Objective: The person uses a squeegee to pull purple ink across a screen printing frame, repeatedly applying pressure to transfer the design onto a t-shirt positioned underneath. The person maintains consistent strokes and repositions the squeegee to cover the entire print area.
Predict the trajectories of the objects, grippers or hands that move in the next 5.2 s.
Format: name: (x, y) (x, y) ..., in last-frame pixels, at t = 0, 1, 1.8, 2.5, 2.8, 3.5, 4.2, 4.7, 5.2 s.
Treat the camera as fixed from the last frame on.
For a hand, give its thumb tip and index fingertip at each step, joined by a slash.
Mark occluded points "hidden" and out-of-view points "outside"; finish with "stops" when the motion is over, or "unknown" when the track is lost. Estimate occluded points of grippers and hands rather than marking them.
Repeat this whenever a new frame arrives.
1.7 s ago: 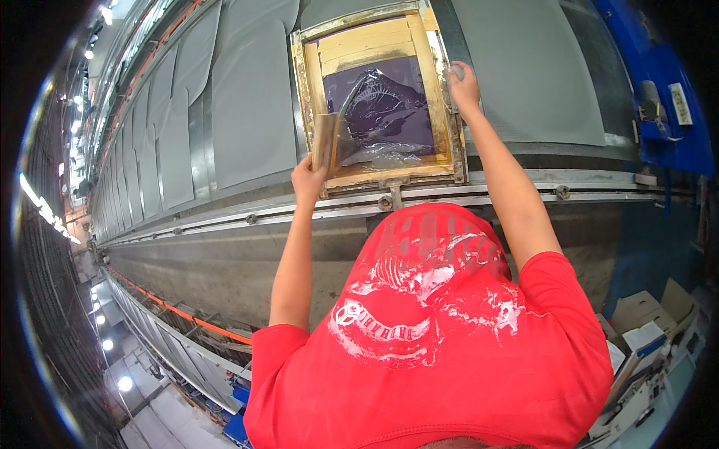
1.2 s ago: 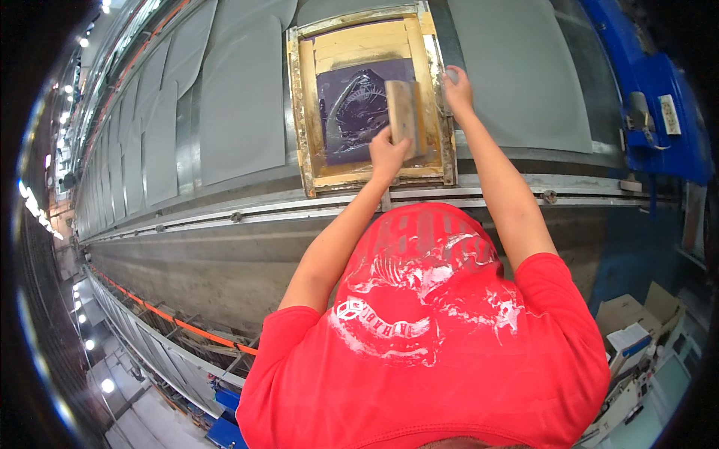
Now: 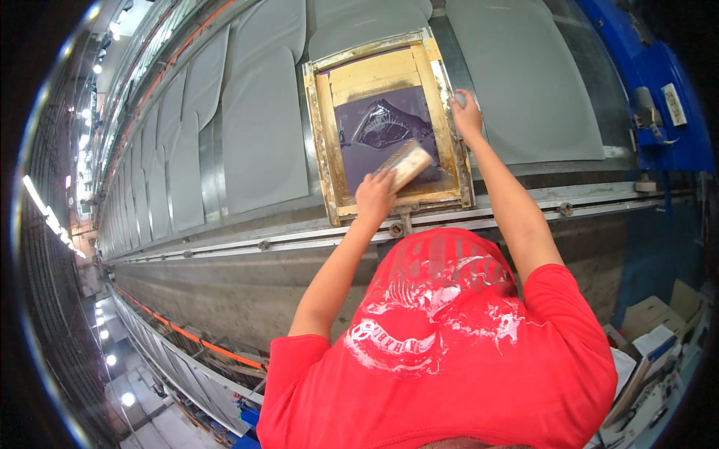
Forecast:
wooden squeegee: (404, 167) (394, 173) (370, 181) (410, 144) (365, 164) (414, 152) (367, 163) (417, 164) (379, 167)
left hand: (390, 195)/(393, 170) (368, 194)/(380, 172) (343, 195)/(347, 180) (419, 171)/(413, 163) (368, 186)/(366, 179) (422, 173)/(418, 167) (371, 184)/(363, 169) (389, 163)/(409, 154) (358, 160)/(371, 153)

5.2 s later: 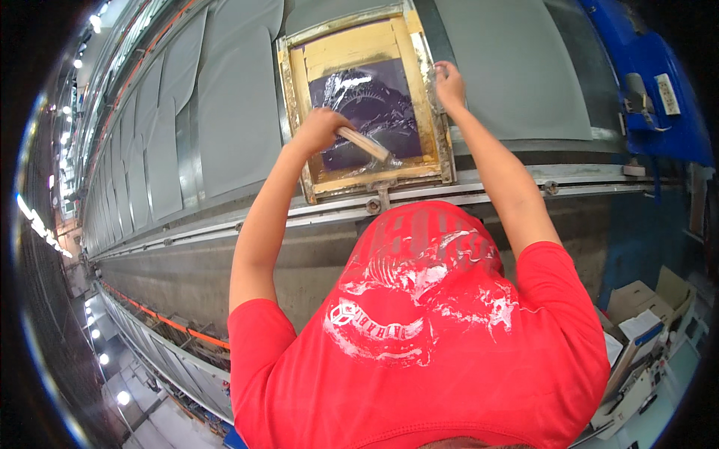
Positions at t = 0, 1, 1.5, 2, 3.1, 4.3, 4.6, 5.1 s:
wooden squeegee: (358, 140) (381, 153) (369, 93) (371, 80) (390, 153) (391, 113) (395, 150) (401, 146)
screen printing frame with purple mesh: (363, 101) (369, 107) (374, 104) (374, 104) (374, 104) (374, 104) (374, 104) (390, 101)
left hand: (336, 134)/(351, 126) (358, 169)/(366, 153) (344, 106)/(353, 91) (345, 92)/(352, 78) (362, 162)/(372, 144) (363, 123)/(370, 107) (367, 169)/(375, 152) (381, 167)/(385, 145)
right hand: (436, 67)/(436, 64) (443, 79)/(445, 74) (396, 95)/(389, 83) (399, 80)/(391, 68) (421, 158)/(412, 139) (421, 117)/(411, 100) (423, 151)/(424, 129) (463, 75)/(463, 75)

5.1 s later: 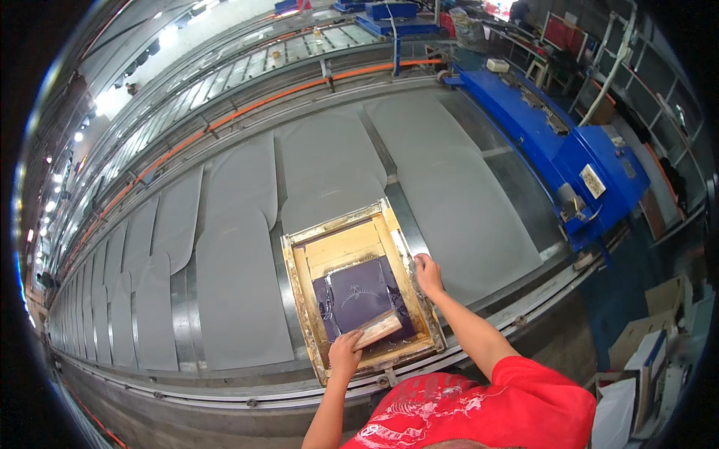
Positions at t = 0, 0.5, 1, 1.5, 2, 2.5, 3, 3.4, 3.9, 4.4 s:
wooden squeegee: (374, 331) (465, 290) (496, 285) (492, 297) (487, 266) (485, 270) (474, 241) (481, 257) (489, 280) (482, 272)
screen printing frame with purple mesh: (357, 290) (425, 256) (469, 243) (459, 257) (466, 257) stops
left hand: (359, 350)/(361, 332) (453, 316)/(457, 295) (484, 307)/(487, 287) (479, 318)/(484, 298) (471, 280)/(477, 266) (465, 282)/(474, 267) (457, 249)/(458, 239) (462, 270)/(466, 256) (471, 292)/(478, 278) (461, 283)/(469, 271)
right hand: (417, 259)/(417, 258) (473, 208)/(469, 205) (521, 207)/(517, 206) (512, 220)/(508, 220) (513, 224)/(511, 215) (504, 272)/(497, 258) (492, 240)/(486, 229) (501, 253)/(494, 242) (511, 282)/(503, 268) (504, 271)/(495, 258)

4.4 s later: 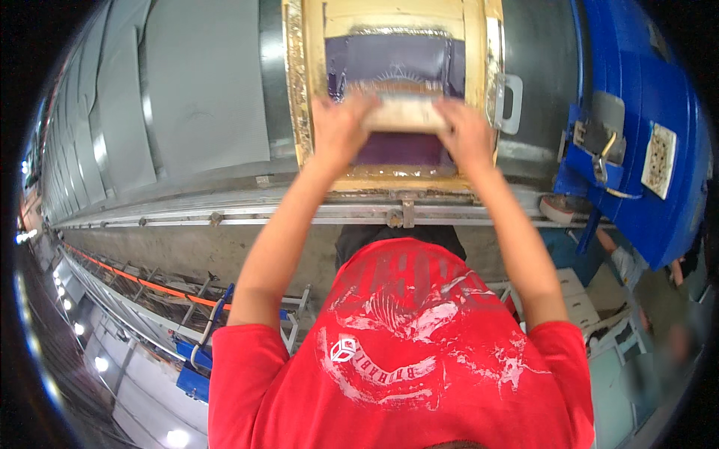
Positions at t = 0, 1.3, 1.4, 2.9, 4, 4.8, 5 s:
wooden squeegee: (401, 113) (405, 144) (399, 146) (201, 85) (207, 118) (232, 147) (238, 148)
screen printing frame with purple mesh: (397, 76) (397, 66) (391, 67) (220, 102) (220, 102) (220, 102) (235, 90)
left hand: (357, 117)/(378, 103) (363, 156)/(377, 138) (360, 157)/(373, 139) (183, 103)/(187, 90) (185, 127)/(190, 116) (221, 156)/(222, 147) (228, 160)/(228, 147)
right hand: (443, 130)/(436, 104) (511, 58)/(510, 55) (511, 55)/(509, 52) (224, 85)/(219, 68) (235, 120)/(223, 103) (314, 68)/(324, 53) (329, 45)/(332, 41)

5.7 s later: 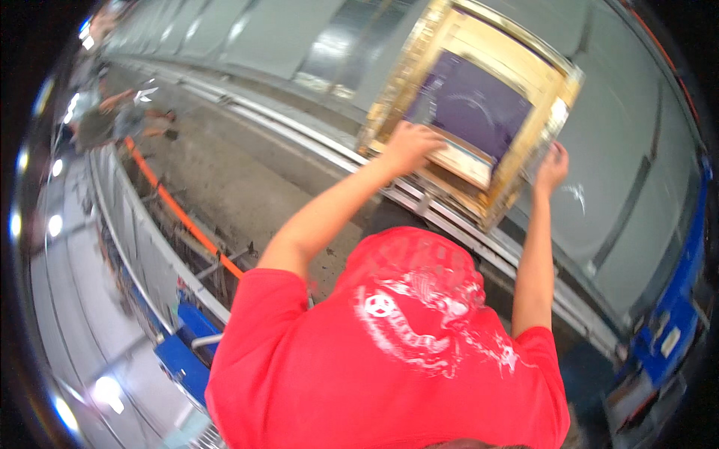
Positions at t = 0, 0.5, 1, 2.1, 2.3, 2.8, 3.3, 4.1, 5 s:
wooden squeegee: (457, 157) (426, 158) (461, 112) (439, 130) (446, 116) (438, 138) (435, 145) (423, 135) (433, 119)
screen printing frame with purple mesh: (474, 103) (463, 98) (459, 99) (459, 99) (459, 99) (459, 99) (464, 103) (447, 82) (448, 76)
left hand: (425, 161)/(447, 149) (389, 158)/(411, 146) (424, 102)/(443, 96) (409, 114)/(429, 111) (416, 101)/(434, 97) (407, 120)/(425, 118) (402, 145)/(422, 132) (391, 136)/(409, 123) (401, 116)/(420, 104)
right hand: (555, 149)/(555, 144) (546, 139)/(545, 136) (516, 121)/(530, 114) (459, 158)/(466, 137) (468, 144)/(476, 124) (454, 165)/(465, 146) (540, 139)/(543, 138) (535, 121)/(537, 118) (527, 129)/(537, 127)

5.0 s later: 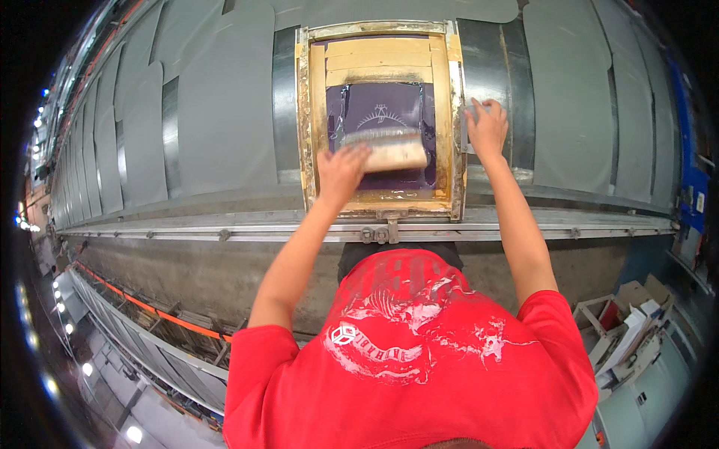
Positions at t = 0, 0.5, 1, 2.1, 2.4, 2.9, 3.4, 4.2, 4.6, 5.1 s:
wooden squeegee: (386, 153) (387, 140) (390, 103) (380, 160) (382, 162) (377, 170) (400, 158) (398, 82) (399, 142) (400, 126)
screen printing frame with purple mesh: (381, 114) (381, 114) (381, 114) (381, 114) (380, 116) (374, 114) (391, 107) stops
left hand: (358, 168)/(368, 149) (356, 148)/(367, 133) (358, 113)/(367, 99) (349, 171)/(358, 155) (353, 180)/(361, 161) (353, 193)/(359, 170) (373, 176)/(382, 155) (369, 95)/(378, 83) (370, 144)/(379, 131) (371, 128)/(381, 118)
right hand: (462, 109)/(467, 99) (416, 154)/(414, 135) (419, 117)/(416, 99) (434, 136)/(446, 119) (459, 102)/(459, 98) (452, 104)/(450, 102) (470, 105)/(467, 104) (424, 97)/(424, 80) (426, 152)/(423, 132) (427, 139)/(424, 120)

